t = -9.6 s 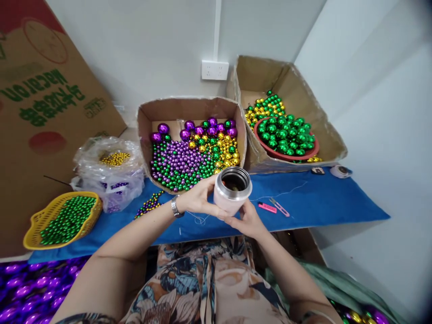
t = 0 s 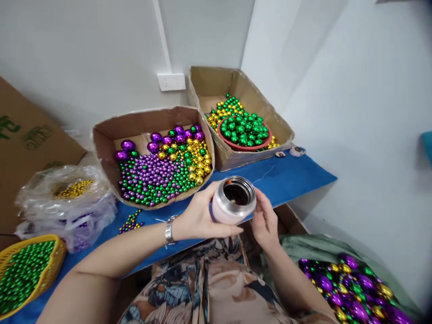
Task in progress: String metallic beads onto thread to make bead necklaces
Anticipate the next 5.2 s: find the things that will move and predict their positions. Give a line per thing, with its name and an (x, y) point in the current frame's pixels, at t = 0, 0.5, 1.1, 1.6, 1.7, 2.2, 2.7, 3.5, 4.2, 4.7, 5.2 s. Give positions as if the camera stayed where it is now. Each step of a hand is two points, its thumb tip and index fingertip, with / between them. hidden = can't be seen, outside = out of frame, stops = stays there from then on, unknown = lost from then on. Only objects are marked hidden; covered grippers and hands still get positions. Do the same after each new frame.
pale pink thermos with steel rim: (232, 202) (271, 190) (310, 132) (295, 132) (295, 132) (297, 130) hidden hidden hidden hidden hidden
beading needle with white thread: (162, 221) (162, 221) (162, 221) (162, 221) (162, 221) (162, 221) (162, 221) (135, 226) (108, 256) (100, 255) (96, 257)
left hand: (241, 233)/(237, 184) (258, 208)/(255, 179) (226, 196)/(228, 192) unknown
right hand: (251, 213)/(250, 185) (267, 195)/(278, 178) (305, 130)/(322, 125) (289, 130)/(301, 129) (289, 131)/(300, 130) (295, 139)/(303, 137) (233, 197)/(230, 192) (176, 223)/(180, 223) (159, 250)/(162, 250) (158, 249)/(153, 249) (156, 252)/(151, 252)

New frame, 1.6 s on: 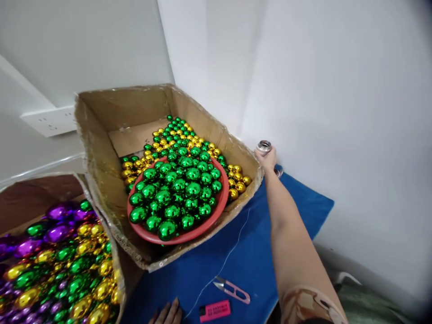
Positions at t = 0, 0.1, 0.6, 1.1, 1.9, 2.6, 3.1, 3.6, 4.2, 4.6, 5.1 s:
beading needle with white thread: (226, 261) (226, 261) (226, 261) (226, 261) outside outside outside outside outside outside outside
right hand: (255, 152)/(269, 146) (255, 152)/(269, 147) (265, 169)/(274, 162) outside outside outside outside outside outside outside outside

